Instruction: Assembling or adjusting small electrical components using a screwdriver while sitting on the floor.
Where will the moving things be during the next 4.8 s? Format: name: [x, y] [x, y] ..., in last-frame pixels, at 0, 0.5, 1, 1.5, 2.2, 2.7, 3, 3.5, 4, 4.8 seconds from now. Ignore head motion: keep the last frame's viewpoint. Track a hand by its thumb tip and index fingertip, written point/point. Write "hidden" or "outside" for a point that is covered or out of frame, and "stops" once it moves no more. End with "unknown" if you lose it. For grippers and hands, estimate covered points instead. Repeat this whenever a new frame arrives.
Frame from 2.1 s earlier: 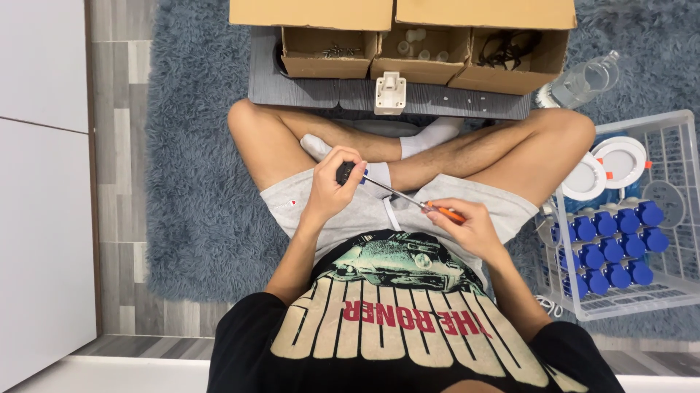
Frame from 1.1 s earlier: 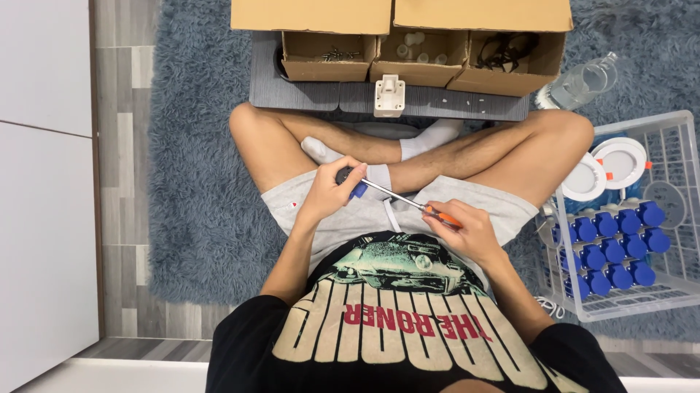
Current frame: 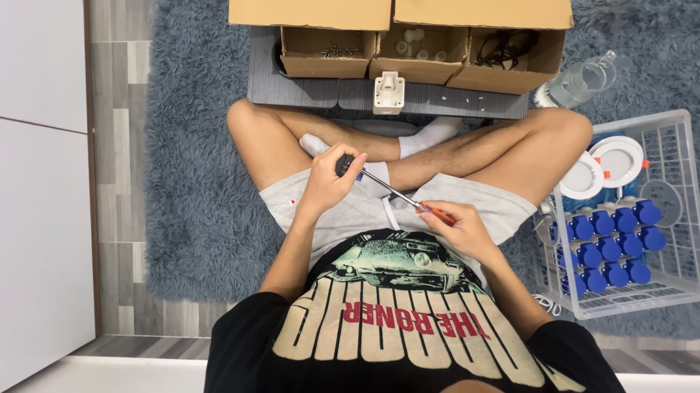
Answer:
orange-handled screwdriver: [410, 201] [406, 200] [403, 199] [399, 204] [398, 203] [400, 204] [400, 199] [399, 200] [395, 199] [393, 198]
blue and black socket with flip lid: [349, 167] [348, 166] [344, 166] [343, 167] [339, 163] [344, 162] [342, 159] [343, 162] [340, 158] [337, 158]
left hand: [366, 158]/[360, 163] [365, 155]/[358, 164] [360, 152]/[353, 165] [360, 153]/[351, 165] [358, 148]/[351, 159] [364, 150]/[354, 162] [361, 147]/[350, 158] [362, 150]/[352, 162] [356, 143]/[351, 158] [352, 142]/[348, 157]
right hand: [426, 217]/[421, 208] [420, 215]/[414, 208] [415, 215]/[412, 204] [411, 216]/[406, 213] [413, 215]/[405, 211] [418, 213]/[406, 213] [408, 211]/[410, 199] [410, 213]/[409, 202] [404, 214]/[403, 204] [405, 211]/[398, 206]

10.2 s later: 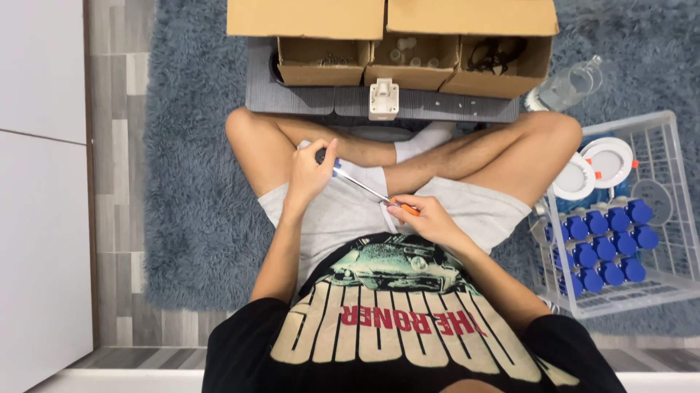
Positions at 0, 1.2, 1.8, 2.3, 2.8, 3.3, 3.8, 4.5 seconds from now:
blue and black socket with flip lid: [325, 158] [348, 158] [350, 158] [385, 179] [385, 180] [387, 179] [389, 183] [384, 179]
left hand: [336, 142]/[335, 159] [364, 157]/[360, 146] [340, 141]/[361, 152] [385, 160]/[398, 163] [381, 160]/[396, 166] [379, 157]/[398, 176] [383, 158]/[396, 189] [378, 155]/[395, 172]
right hand: [391, 210]/[386, 204] [395, 203]/[393, 192] [394, 197]/[394, 186] [375, 195]/[383, 158] [376, 193]/[384, 160] [406, 166]/[393, 167] [416, 153]/[403, 166] [386, 184]/[386, 163]

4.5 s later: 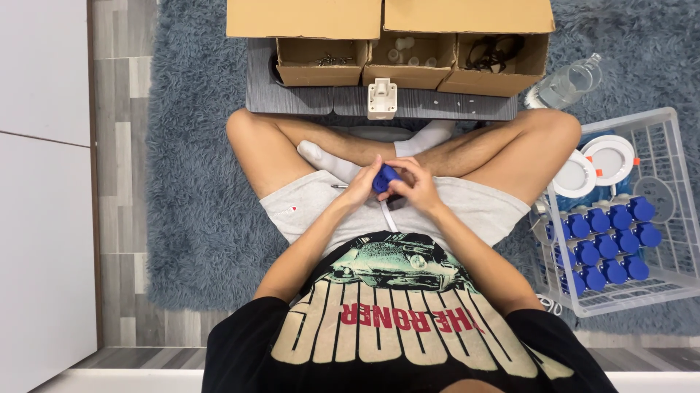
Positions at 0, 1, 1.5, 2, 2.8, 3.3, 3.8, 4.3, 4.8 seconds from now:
blue and black socket with flip lid: [384, 179] [387, 180] [384, 180] [384, 177] [383, 163] [389, 163] stops
left hand: [377, 155]/[394, 172] [380, 157]/[400, 173] [382, 157]/[394, 164] [382, 158]/[395, 162] [395, 175]/[386, 148] [380, 155]/[390, 150] [396, 177]/[389, 150] [385, 160]/[387, 146] [394, 175]/[388, 149]
right hand: [386, 184]/[385, 163] [412, 153]/[398, 166] [376, 195]/[384, 162] [376, 193]/[386, 162] [400, 163]/[395, 149] [386, 169]/[393, 148] [398, 161]/[399, 145] [389, 169]/[388, 156] [393, 165]/[395, 149]

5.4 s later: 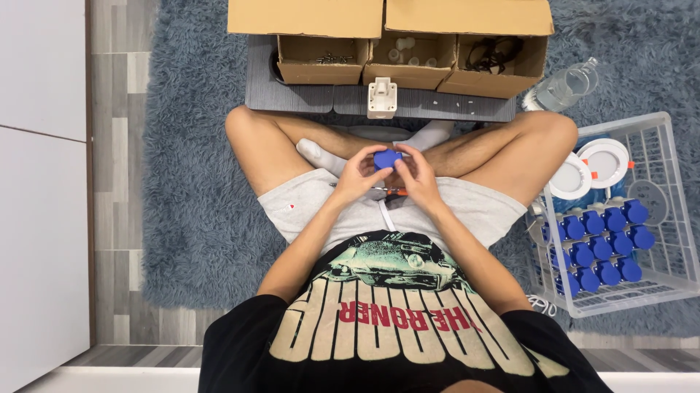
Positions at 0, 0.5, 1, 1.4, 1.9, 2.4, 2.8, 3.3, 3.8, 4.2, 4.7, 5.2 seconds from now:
blue and black socket with flip lid: [387, 159] [390, 162] [385, 161] [370, 169] hidden hidden hidden hidden hidden hidden hidden hidden
white plastic socket housing: [382, 98] [382, 98] [382, 98] [382, 98] [382, 98] [382, 98] [376, 103] [385, 108] [398, 109] [395, 114] [389, 112] [388, 105]
left hand: [393, 171]/[386, 146] [387, 161]/[389, 149] [391, 174]/[386, 155] [374, 154]/[381, 157] [358, 100]/[349, 77] unknown
right hand: [396, 161]/[396, 145] [387, 168]/[388, 155] [393, 164]/[392, 150] [410, 156]/[392, 158] [405, 158]/[393, 160] [411, 135]/[423, 113] [421, 123]/[420, 121] [430, 120]/[430, 115] [426, 111]/[426, 106] [403, 105]/[403, 100] [391, 104]/[387, 98] [394, 97]/[388, 92]

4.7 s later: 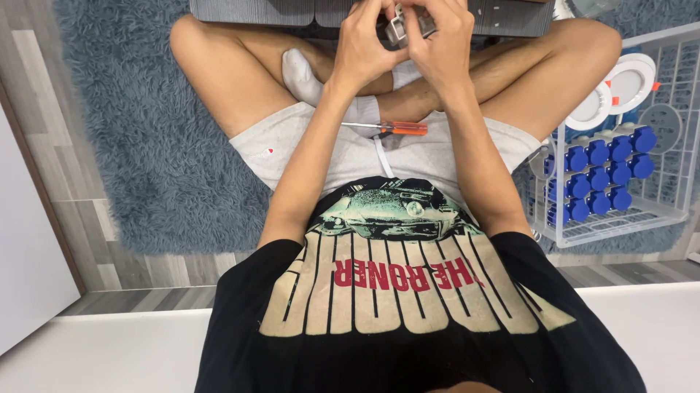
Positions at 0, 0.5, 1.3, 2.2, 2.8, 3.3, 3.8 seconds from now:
left hand: [412, 43]/[395, 21] [415, 31]/[396, 8] [421, 40]/[400, 16] [423, 35]/[405, 12] stops
right hand: [407, 13]/[402, 3] [415, 3]/outside [419, 6]/outside stops

